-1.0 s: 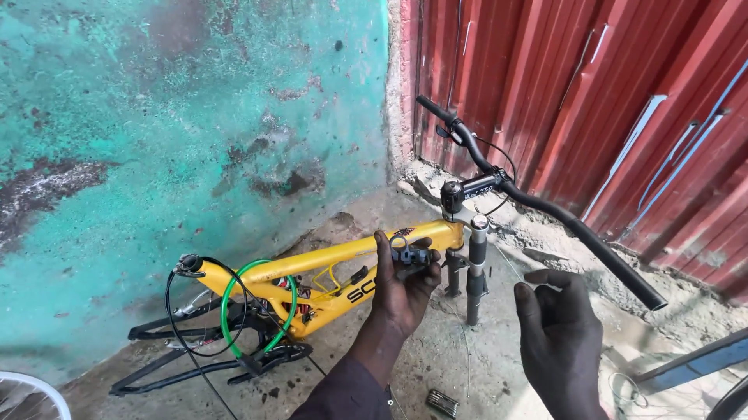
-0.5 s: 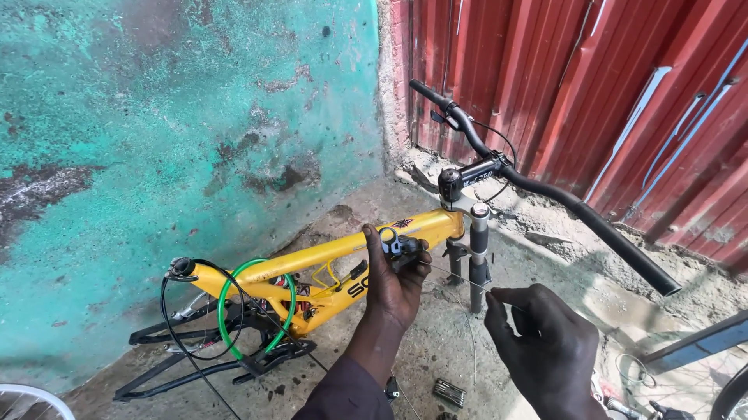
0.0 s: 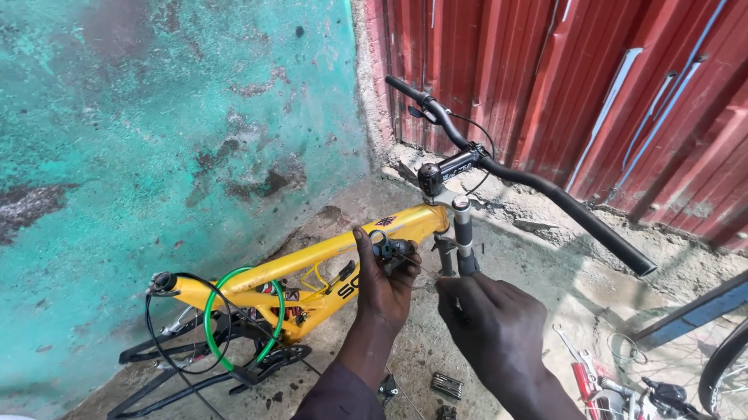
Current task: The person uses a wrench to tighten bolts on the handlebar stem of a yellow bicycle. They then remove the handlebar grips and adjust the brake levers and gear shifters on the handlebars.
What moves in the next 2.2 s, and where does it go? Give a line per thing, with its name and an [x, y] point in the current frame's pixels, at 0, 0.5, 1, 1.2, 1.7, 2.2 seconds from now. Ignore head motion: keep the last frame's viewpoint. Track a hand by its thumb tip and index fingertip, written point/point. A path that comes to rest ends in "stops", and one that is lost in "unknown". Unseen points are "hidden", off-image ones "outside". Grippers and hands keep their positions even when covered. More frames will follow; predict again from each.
black gear shifter: [393, 250] [402, 255] [424, 252] [442, 266] [443, 269] [439, 263]
thin steel shifter cable: [428, 273] [428, 271] [422, 247] [449, 256] [444, 242] [437, 228]
left hand: [353, 233]/[396, 236] [361, 237]/[407, 241] [433, 259]/[409, 223] [470, 283]/[441, 225] [467, 293]/[438, 230] [437, 268]/[438, 238]
right hand: [448, 295]/[448, 291] [444, 294]/[445, 288] [451, 281]/[439, 271] [453, 286]/[453, 270] [449, 302]/[451, 266] [446, 288]/[448, 265]

